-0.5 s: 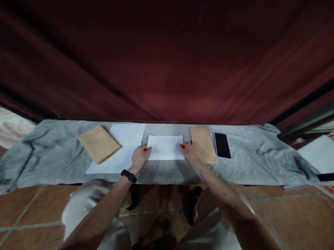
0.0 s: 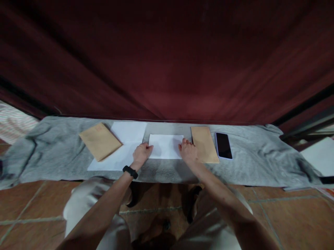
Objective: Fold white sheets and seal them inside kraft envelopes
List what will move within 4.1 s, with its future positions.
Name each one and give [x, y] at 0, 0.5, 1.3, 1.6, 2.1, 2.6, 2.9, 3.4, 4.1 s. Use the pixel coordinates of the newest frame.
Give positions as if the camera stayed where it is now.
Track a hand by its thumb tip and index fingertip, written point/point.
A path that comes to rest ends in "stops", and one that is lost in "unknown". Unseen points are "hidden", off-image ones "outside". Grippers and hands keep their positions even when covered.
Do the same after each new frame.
left hand: [152, 147]/[150, 151] [151, 147]/[149, 150] [169, 147]/[168, 140] [166, 148]/[165, 140] [165, 147]/[166, 140] [159, 144]/[156, 137] [168, 148]/[168, 140] [165, 151]/[167, 143] [168, 154]/[170, 145]
right hand: [180, 146]/[182, 141] [167, 153]/[169, 143] [170, 152]/[169, 144] [169, 146]/[169, 139] [168, 146]/[169, 138] [170, 145]/[174, 137] [171, 145]/[174, 137] stops

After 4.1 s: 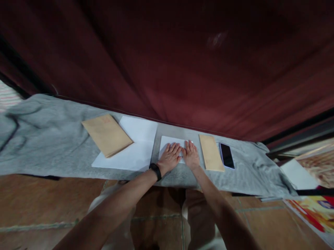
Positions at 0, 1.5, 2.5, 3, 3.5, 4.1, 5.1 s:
white paper sheet: [176, 149] [178, 149] [178, 149] [179, 149] [180, 149] [195, 140] [176, 145]
left hand: [181, 156]/[182, 148] [170, 146]/[167, 137] [174, 146]/[174, 139] [170, 146]/[169, 137] [170, 146]/[169, 137] [186, 149]/[183, 135] [184, 149]/[188, 152]
right hand: [183, 149]/[186, 141] [187, 151]/[191, 143] [182, 149]/[186, 141] [191, 149]/[194, 143] [192, 147]/[192, 147] [206, 137]/[202, 140] [191, 147]/[192, 141]

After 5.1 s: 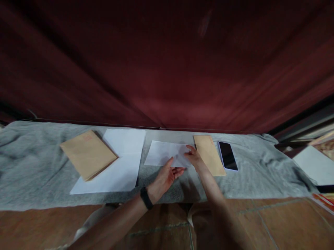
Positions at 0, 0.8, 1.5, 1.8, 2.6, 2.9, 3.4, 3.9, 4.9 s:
left hand: [174, 159]/[179, 162] [176, 159]/[173, 149] [172, 160]/[174, 149] [169, 159]/[170, 148] [166, 159]/[166, 147] [168, 160]/[170, 149] [167, 159]/[168, 149] [162, 158]/[160, 148] [177, 162]/[176, 151]
right hand: [185, 154]/[186, 147] [188, 156]/[187, 149] [170, 157]/[171, 147] [172, 158]/[174, 149] [175, 156]/[175, 147] [171, 158]/[169, 149] [173, 158]/[173, 148] [179, 158]/[181, 148] [182, 156]/[183, 148]

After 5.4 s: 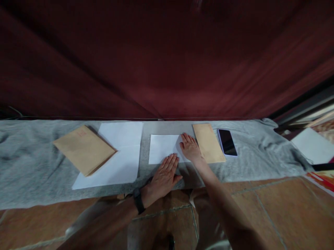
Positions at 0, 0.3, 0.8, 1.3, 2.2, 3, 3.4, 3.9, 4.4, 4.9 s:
white paper sheet: [169, 149] [168, 148] [169, 149] [171, 148] [184, 113] [172, 148] [172, 150] stops
left hand: [181, 177]/[180, 160] [178, 172]/[176, 158] [167, 156]/[167, 146] [161, 150]/[156, 140] [152, 136]/[149, 126] [171, 152]/[174, 145] [166, 144]/[164, 134] [160, 144]/[160, 134] [159, 147]/[161, 132] [159, 147]/[163, 133]
right hand: [181, 144]/[181, 136] [183, 142]/[185, 134] [171, 149]/[172, 140] [187, 145]/[190, 140] [188, 134]/[182, 129] [170, 170]/[169, 168] [177, 152]/[179, 142] [176, 153]/[179, 142] [174, 151]/[175, 143] [173, 149]/[174, 141]

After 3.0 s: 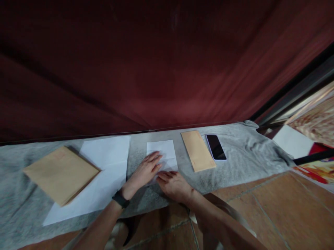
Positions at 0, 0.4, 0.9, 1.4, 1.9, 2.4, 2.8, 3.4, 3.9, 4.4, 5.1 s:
left hand: [160, 165]/[163, 157] [155, 156]/[153, 147] [149, 158]/[149, 147] [148, 161]/[149, 144] [149, 160]/[152, 145] [163, 156]/[162, 146] [167, 159]/[163, 148] [163, 163]/[158, 152] [169, 190]/[174, 175] [154, 182]/[162, 176] [153, 179]/[155, 178]
right hand: [160, 184]/[160, 183] [167, 163]/[168, 153] [166, 165]/[169, 153] [164, 163]/[164, 154] [162, 162]/[163, 152] [164, 161]/[164, 150] [166, 158]/[167, 148] [171, 160]/[172, 150] [172, 161]/[172, 151] [176, 162]/[171, 153] [177, 177]/[170, 173]

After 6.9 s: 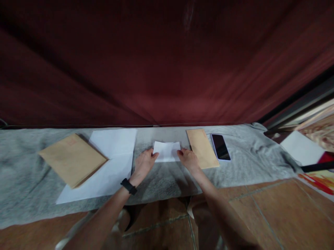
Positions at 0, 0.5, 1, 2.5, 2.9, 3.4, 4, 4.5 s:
left hand: [157, 154]/[154, 157] [157, 153]/[154, 156] [157, 152]/[153, 155] [163, 154]/[159, 144] [160, 153]/[156, 143] [168, 158]/[170, 147] [165, 157]/[165, 147] [156, 152]/[154, 143]
right hand: [179, 152]/[181, 154] [179, 152]/[183, 155] [180, 150]/[182, 151] [173, 155]/[176, 145] [176, 155]/[179, 145] [169, 154]/[170, 144] [168, 155]/[172, 145] [169, 156]/[175, 145]

